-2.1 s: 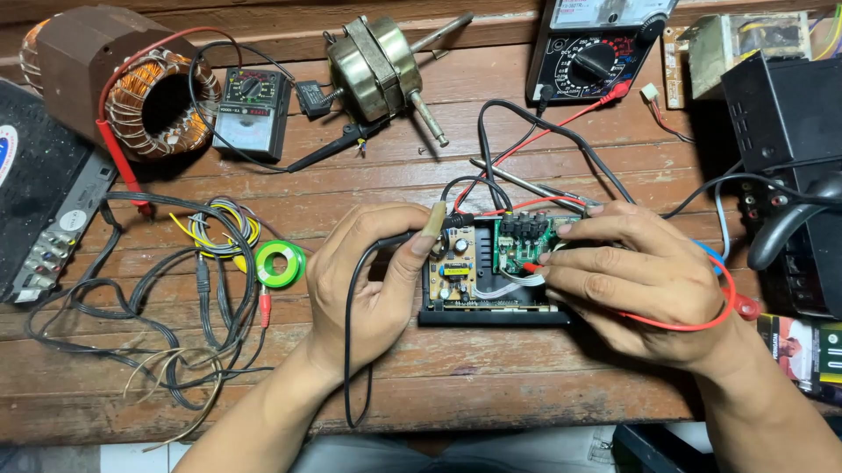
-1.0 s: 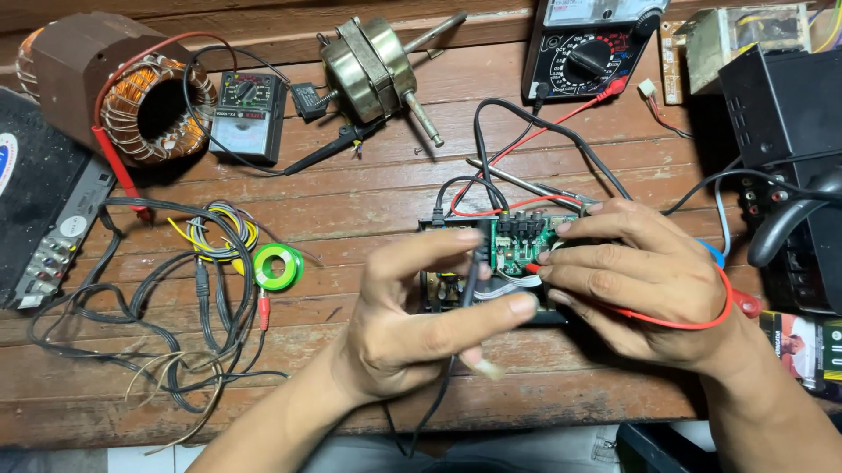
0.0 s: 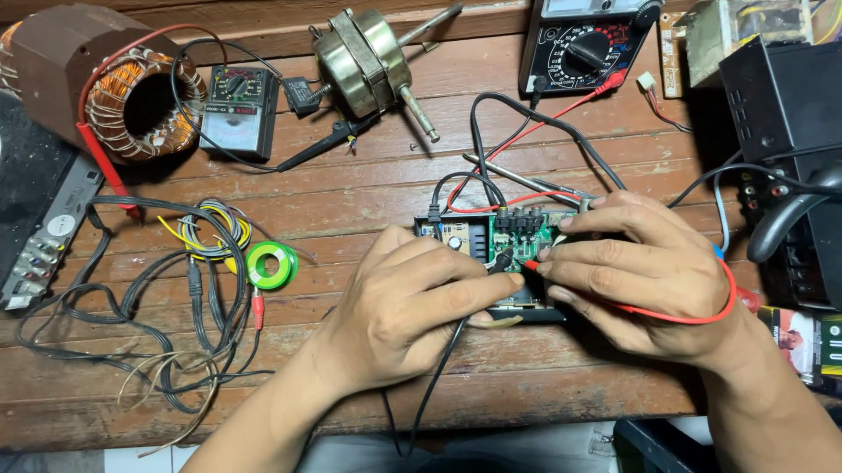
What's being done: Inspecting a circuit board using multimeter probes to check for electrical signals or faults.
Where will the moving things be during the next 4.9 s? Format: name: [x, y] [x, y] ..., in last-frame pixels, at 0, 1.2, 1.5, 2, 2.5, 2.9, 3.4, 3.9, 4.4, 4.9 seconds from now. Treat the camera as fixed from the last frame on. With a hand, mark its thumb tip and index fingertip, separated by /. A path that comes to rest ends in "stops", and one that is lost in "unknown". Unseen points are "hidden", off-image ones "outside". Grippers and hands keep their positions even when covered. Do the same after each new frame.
left hand: [474, 293]/[513, 282] [474, 295]/[504, 286] [479, 294]/[501, 280] [494, 302]/[501, 290] [494, 299]/[504, 289] [490, 302]/[502, 302] [487, 302]/[502, 300] [488, 304]/[504, 300] [488, 307]/[506, 299] [488, 307]/[504, 306]
right hand: [551, 294]/[543, 272] [567, 336]/[538, 282] [574, 309]/[543, 273] [571, 305]/[540, 270] [572, 302]/[544, 268] [572, 301]/[543, 266] [572, 301]/[543, 266] [567, 305]/[541, 269] [556, 298]/[539, 265] [554, 295]/[538, 267]

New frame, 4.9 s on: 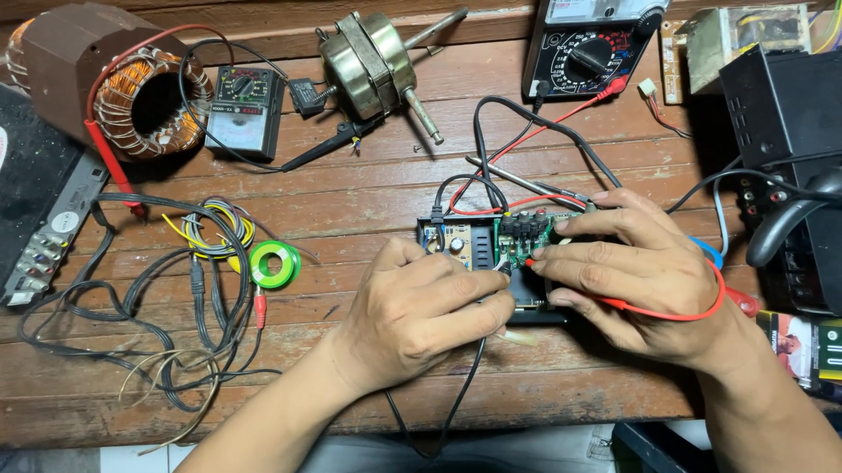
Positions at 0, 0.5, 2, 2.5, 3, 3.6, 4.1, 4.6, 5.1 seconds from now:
red multimeter probe: [575, 284] [575, 284] [576, 282] [577, 283] [577, 283] [578, 283] [598, 278] stops
right hand: [556, 296]/[540, 268] [556, 296]/[541, 268] [554, 286]/[542, 265] [553, 286]/[542, 265] [552, 287]/[541, 264] [553, 289]/[541, 267] [577, 282]/[556, 264] [571, 291]/[551, 266] [574, 295]/[554, 267]

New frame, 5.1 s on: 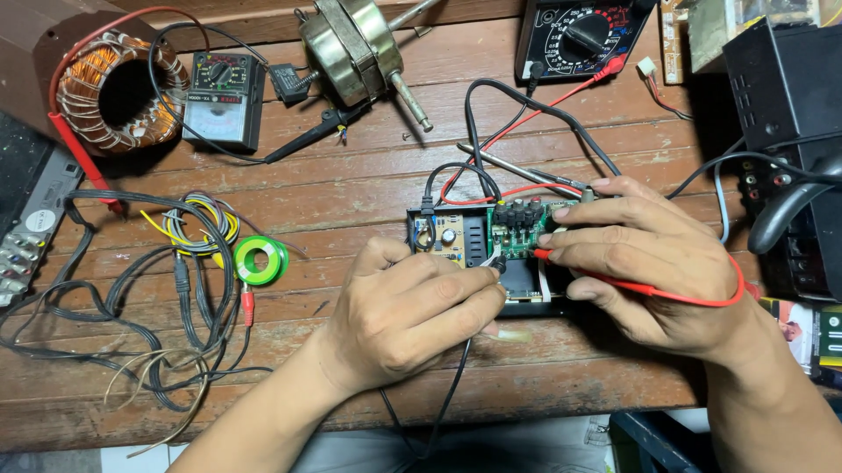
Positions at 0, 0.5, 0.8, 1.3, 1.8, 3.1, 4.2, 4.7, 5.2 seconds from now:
red multimeter probe: [592, 273] [612, 212] [612, 211] [614, 210] [615, 208] [614, 206] [620, 211] [661, 212] [575, 279]
black multimeter probe: [487, 285] [477, 278] [474, 273] [472, 272] [476, 276] [476, 285] [513, 344] [488, 307] [470, 286]
left hand: [486, 308]/[497, 294] [482, 304]/[489, 285] [469, 289]/[480, 277] [471, 309]/[481, 284] [477, 311]/[483, 286] [470, 332]/[478, 297] [515, 340]/[522, 358] [485, 313]/[498, 333] [484, 313]/[483, 293]
right hand: [571, 289]/[550, 259] [575, 263]/[561, 206] [581, 259]/[565, 204] [586, 268]/[565, 195] [587, 267]/[566, 196] [587, 265]/[571, 191] [579, 270]/[570, 201] [632, 250]/[618, 182] [558, 281]/[536, 260]

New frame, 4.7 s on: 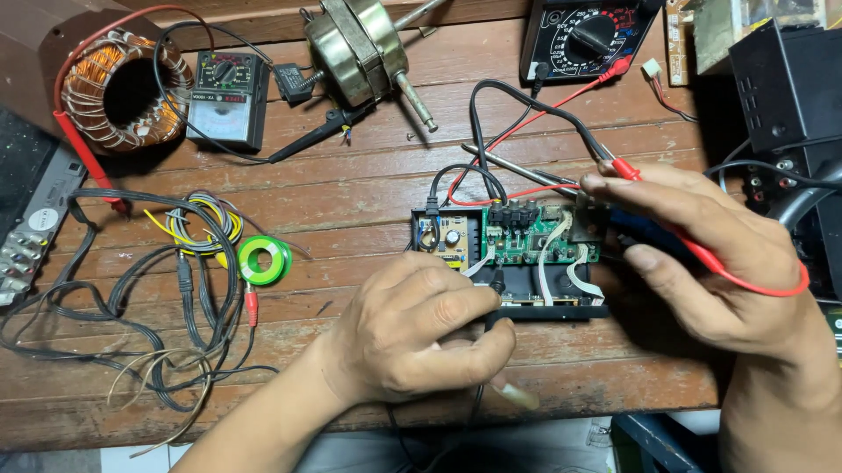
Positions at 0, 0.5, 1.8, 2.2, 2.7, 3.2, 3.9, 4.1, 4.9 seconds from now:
red multimeter probe: [667, 214] [581, 282] [586, 281] [584, 279] [584, 280] [580, 286] stops
black multimeter probe: [495, 309] [476, 288] [479, 269] stops
left hand: [491, 315]/[505, 335] [490, 315]/[489, 295] [480, 284]/[487, 268] stops
right hand: [638, 253]/[624, 184] [564, 283]/[541, 262] [569, 281]/[549, 265] [569, 278]/[549, 265] [566, 280]/[549, 266] [557, 296]/[539, 272] [553, 285]/[538, 267] stops

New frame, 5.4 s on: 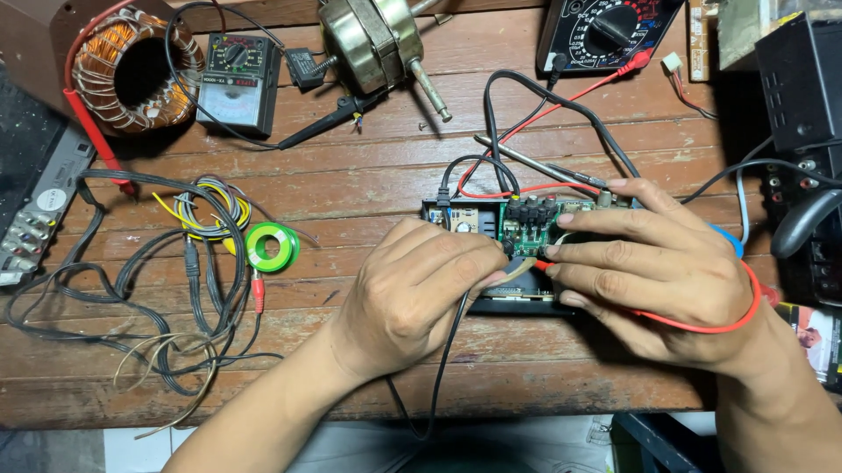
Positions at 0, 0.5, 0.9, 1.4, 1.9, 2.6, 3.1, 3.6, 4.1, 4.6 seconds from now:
red multimeter probe: [589, 290] [588, 296] [588, 298] [577, 313] [577, 315] [579, 304] [573, 313] stops
right hand: [565, 301]/[550, 281] [572, 300]/[543, 279] [583, 301]/[544, 278] [569, 299]/[544, 284] [570, 301]/[542, 283] [583, 307]/[548, 281] [549, 312]/[544, 291] stops

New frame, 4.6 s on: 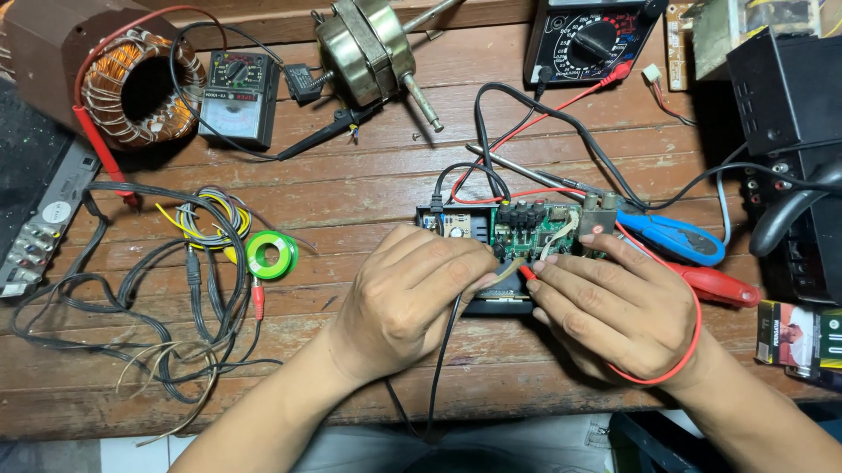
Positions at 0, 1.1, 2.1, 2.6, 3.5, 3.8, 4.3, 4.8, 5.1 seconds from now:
red multimeter probe: [562, 313] [616, 263] [630, 216] [628, 213] [627, 213] [628, 213] stops
left hand: [483, 279]/[492, 267] [481, 275]/[491, 262] [485, 286]/[490, 271] [483, 290]/[488, 274] [487, 295]/[491, 279] [486, 297]/[491, 281] [489, 297]/[491, 282] [490, 297]/[491, 282] [483, 292]/[490, 276]
right hand: [538, 311]/[532, 289] [597, 309]/[573, 270] [585, 263]/[587, 203] [595, 263]/[588, 189] [596, 263]/[589, 186] [597, 265]/[591, 187] [595, 267]/[589, 188] [593, 266]/[591, 187] [591, 268]/[597, 189]

